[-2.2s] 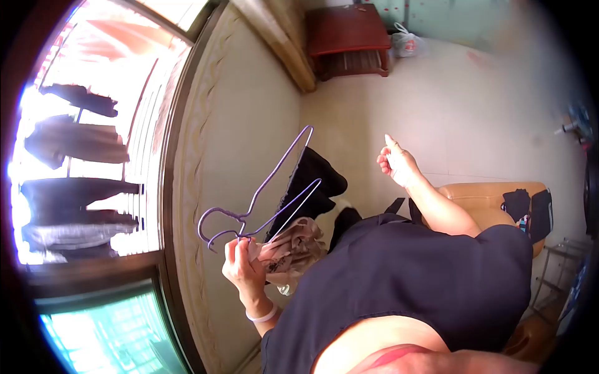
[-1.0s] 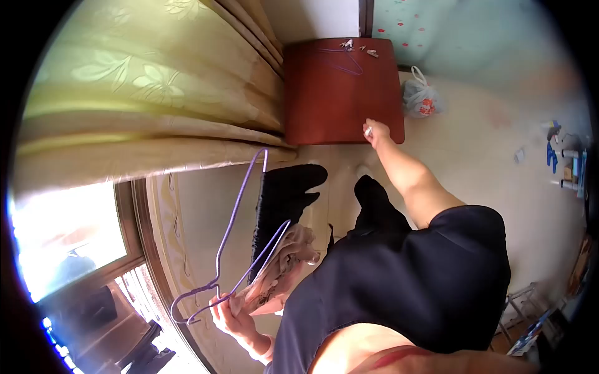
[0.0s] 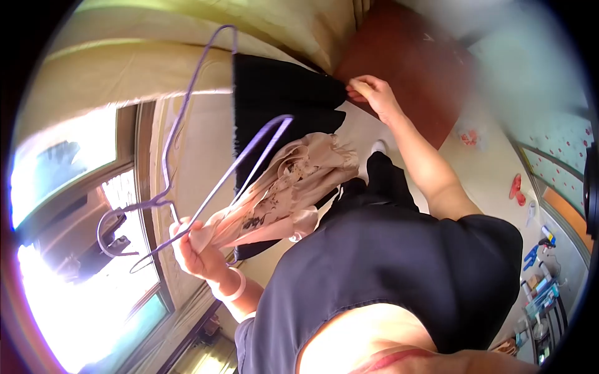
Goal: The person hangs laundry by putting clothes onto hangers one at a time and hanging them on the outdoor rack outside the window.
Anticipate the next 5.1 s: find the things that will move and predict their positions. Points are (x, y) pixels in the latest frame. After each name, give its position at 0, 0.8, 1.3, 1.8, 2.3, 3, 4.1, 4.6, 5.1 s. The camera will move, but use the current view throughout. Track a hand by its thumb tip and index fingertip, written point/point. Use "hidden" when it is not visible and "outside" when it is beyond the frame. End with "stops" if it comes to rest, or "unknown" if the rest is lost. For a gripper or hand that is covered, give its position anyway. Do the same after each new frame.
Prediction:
pink blouse with lace trim: (285, 187) (240, 256) (258, 263) (293, 306) (318, 302) (346, 335) (378, 347) (390, 344) (402, 358)
black trousers: (276, 108) (234, 212) (234, 238) (268, 250) (291, 263) (275, 358) outside outside (353, 370)
purple wire hanger: (192, 154) (205, 205) (216, 228) (249, 300) (264, 295) (304, 348) (381, 368) (408, 369) outside
purple wire hanger: (211, 206) (225, 227) (241, 242) (270, 298) (278, 296) (322, 347) (388, 364) (414, 367) (417, 372)
left hand: (192, 230)/(187, 226) (224, 241)/(226, 239) (243, 255)/(240, 251) (279, 315)/(270, 313) (284, 308)/(283, 303) (340, 350)/(333, 349) (395, 365)/(393, 365) (416, 367)/(417, 367) unknown
right hand: (355, 79)/(351, 77) (232, 195)/(247, 187) (243, 216)/(246, 213) (288, 210)/(278, 198) (285, 260)/(278, 245) (203, 334)/(222, 346) outside outside unknown

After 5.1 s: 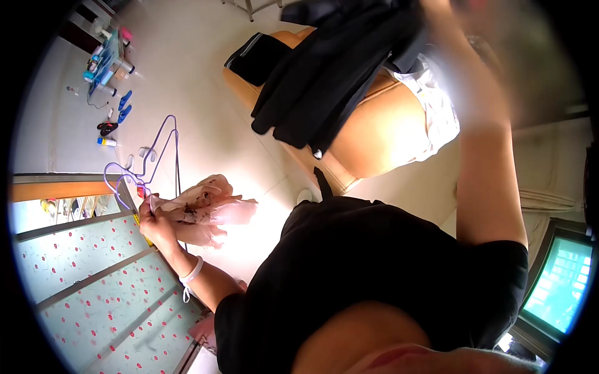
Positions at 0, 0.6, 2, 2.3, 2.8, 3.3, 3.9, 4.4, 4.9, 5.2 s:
pink blouse with lace trim: (238, 199) (195, 145) (350, 348) outside outside outside outside outside outside outside
black trousers: (297, 159) (82, 234) stops
purple wire hanger: (215, 150) (189, 70) outside (161, 373) (152, 360) (155, 369) stops
purple wire hanger: (188, 170) (178, 117) outside outside outside outside outside outside outside outside

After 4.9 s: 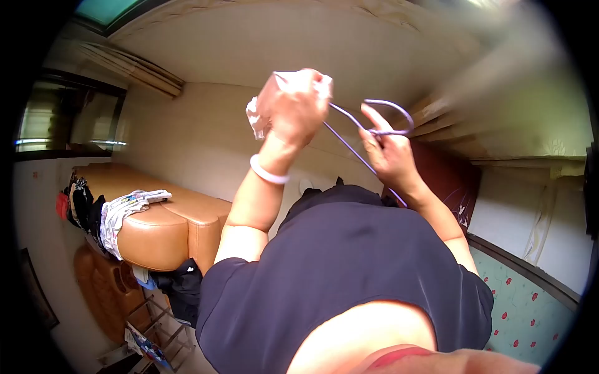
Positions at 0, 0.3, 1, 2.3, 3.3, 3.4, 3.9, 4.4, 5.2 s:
pink blouse with lace trim: (267, 108) (277, 69) (302, 104) (267, 104) (206, 97) (214, 97) (226, 107) (224, 110) (245, 112)
purple wire hanger: (356, 131) (352, 112) (359, 84) (282, 66) (245, 52) (242, 57) (194, 67) (258, 70) (265, 43)
left hand: (326, 82)/(318, 80) (325, 115)/(332, 86) (254, 69)/(250, 64) (203, 96)/(203, 91) (153, 81)/(151, 78) (152, 81)/(149, 79) (138, 117)/(135, 115) (165, 104)/(163, 102) (172, 67)/(168, 60)
right hand: (365, 133)/(367, 110) (365, 104)/(361, 89) (366, 129)/(363, 130) (352, 56)/(348, 45) (278, 81)/(276, 60) (260, 91)/(256, 71) (340, 17)/(331, 14) (304, 51)/(310, 44) (302, 28)/(322, 30)

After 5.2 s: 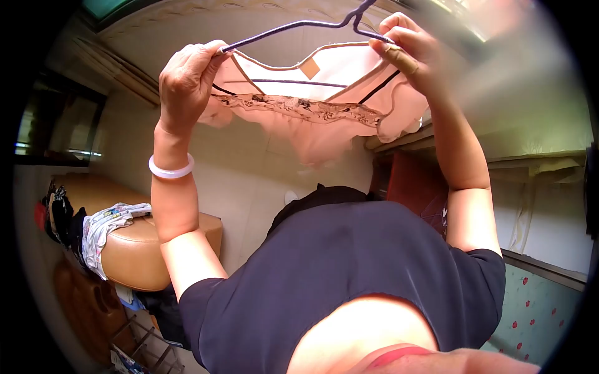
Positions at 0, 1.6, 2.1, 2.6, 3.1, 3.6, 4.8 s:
pink blouse with lace trim: (309, 114) (314, 17) outside outside hidden hidden outside
left hand: (224, 53)/(222, 43) outside outside outside outside outside outside

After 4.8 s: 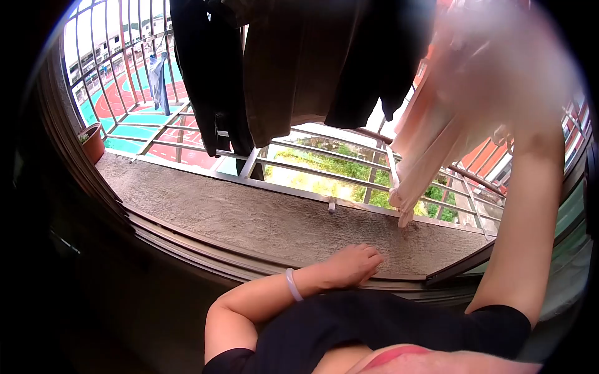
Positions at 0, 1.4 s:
pink blouse with lace trim: (445, 122) (468, 125)
left hand: (375, 276)/(379, 265) (384, 282)/(393, 266)
right hand: (500, 34)/(503, 38) (347, 4)/outside

